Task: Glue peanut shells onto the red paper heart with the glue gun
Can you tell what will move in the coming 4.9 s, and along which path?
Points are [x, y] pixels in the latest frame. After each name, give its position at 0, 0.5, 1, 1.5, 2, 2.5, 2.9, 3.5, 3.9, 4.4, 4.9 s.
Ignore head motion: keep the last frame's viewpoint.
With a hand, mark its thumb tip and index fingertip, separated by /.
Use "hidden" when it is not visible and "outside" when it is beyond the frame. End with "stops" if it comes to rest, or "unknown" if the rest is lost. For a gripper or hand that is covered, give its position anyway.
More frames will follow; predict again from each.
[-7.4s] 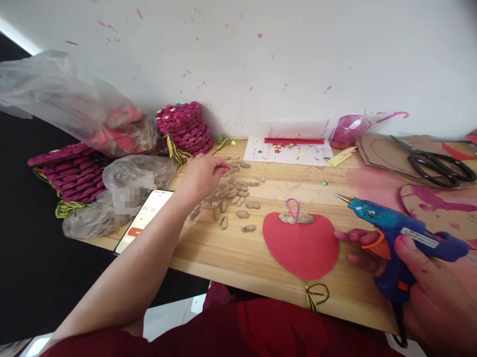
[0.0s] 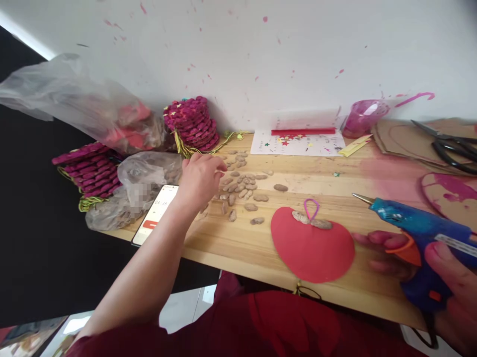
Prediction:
blue hot glue gun: [428, 234] [432, 234] [437, 235] [436, 233] [432, 233] [432, 232] [432, 233] [435, 235] [461, 259] outside outside
peanut shell: hidden hidden [284, 204] [288, 210] [289, 209] [289, 209] [289, 210] [292, 205] [319, 222] [338, 248] [335, 254]
left hand: [220, 172]/[224, 173] [232, 173]/[235, 175] [277, 199]/[280, 204] [279, 208]/[285, 211] [281, 205]/[287, 206] [281, 205]/[287, 206] [283, 206]/[288, 208] [286, 203]/[290, 202] [327, 226]/[312, 214] [347, 255]/[328, 248] [345, 260]/[329, 247]

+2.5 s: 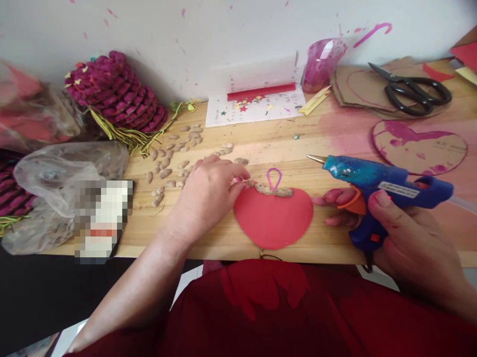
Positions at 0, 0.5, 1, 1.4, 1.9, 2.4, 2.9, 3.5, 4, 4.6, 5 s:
blue hot glue gun: [375, 181] [375, 182] [377, 183] [395, 205] [429, 261] [419, 264] [408, 265] [409, 264] [398, 263] [405, 286] [401, 287]
peanut shell: [249, 183] [250, 184] [250, 179] [265, 194] [283, 219] [281, 226] [280, 230] [280, 234] [277, 235] [272, 223] [274, 223]
left hand: [240, 180]/[247, 180] [243, 181]/[249, 182] [243, 177]/[248, 176] [268, 198]/[261, 186] [288, 227]/[278, 219] [286, 232]/[279, 217] [284, 237]/[276, 222] [286, 244]/[278, 228] [283, 245]/[272, 228] [276, 235]/[265, 214] [279, 237]/[268, 218]
right hand: [363, 191]/[340, 196] [365, 191]/[339, 199] [364, 189]/[342, 196] [385, 214]/[348, 227] [419, 289]/[371, 295] [408, 293]/[363, 301] [398, 294]/[363, 304] [402, 295]/[363, 304] [388, 291]/[355, 300] [389, 315]/[355, 319] [384, 313]/[357, 320]

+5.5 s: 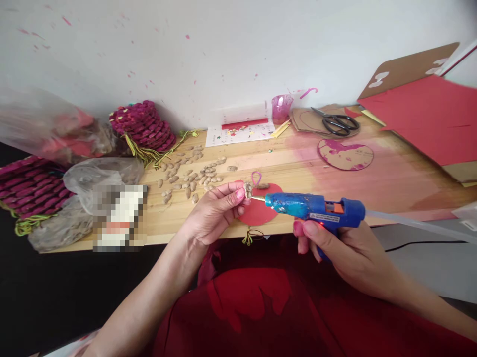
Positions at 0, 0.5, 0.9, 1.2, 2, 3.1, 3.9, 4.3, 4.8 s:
blue hot glue gun: [313, 210] [313, 204] [307, 171] [298, 169] [296, 168] stops
peanut shell: [248, 190] [244, 188] [237, 179] stops
left hand: [248, 193]/[245, 191] [243, 189]/[241, 190] [234, 180]/[237, 180] [234, 182]/[239, 183] [235, 182]/[239, 185] [233, 181]/[237, 184] [234, 182]/[238, 183] [233, 180]/[237, 177] [234, 180]/[240, 181]
right hand: [303, 222]/[299, 239] [301, 213]/[299, 230] [301, 172]/[295, 185] [294, 168]/[289, 183] [292, 171]/[285, 182] [287, 176]/[288, 179] [289, 171]/[283, 182] stops

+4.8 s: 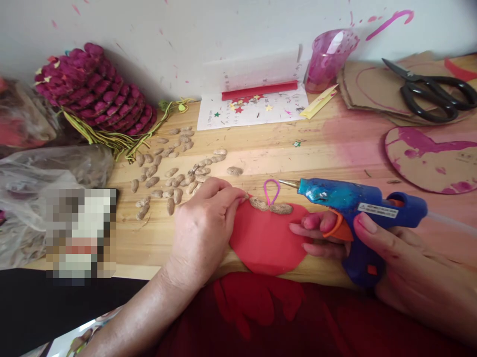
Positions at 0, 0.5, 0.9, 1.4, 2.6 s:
blue hot glue gun: [359, 205] [358, 205] [356, 204] [361, 207] [386, 207]
left hand: [237, 196]/[245, 196] [237, 194]/[242, 199] [234, 195]/[243, 202] [233, 198]/[242, 203] [219, 226]/[226, 216]
right hand: [345, 218]/[320, 214] [341, 230]/[325, 211] [338, 234]/[325, 215] [344, 225]/[329, 208] [376, 211]/[341, 207]

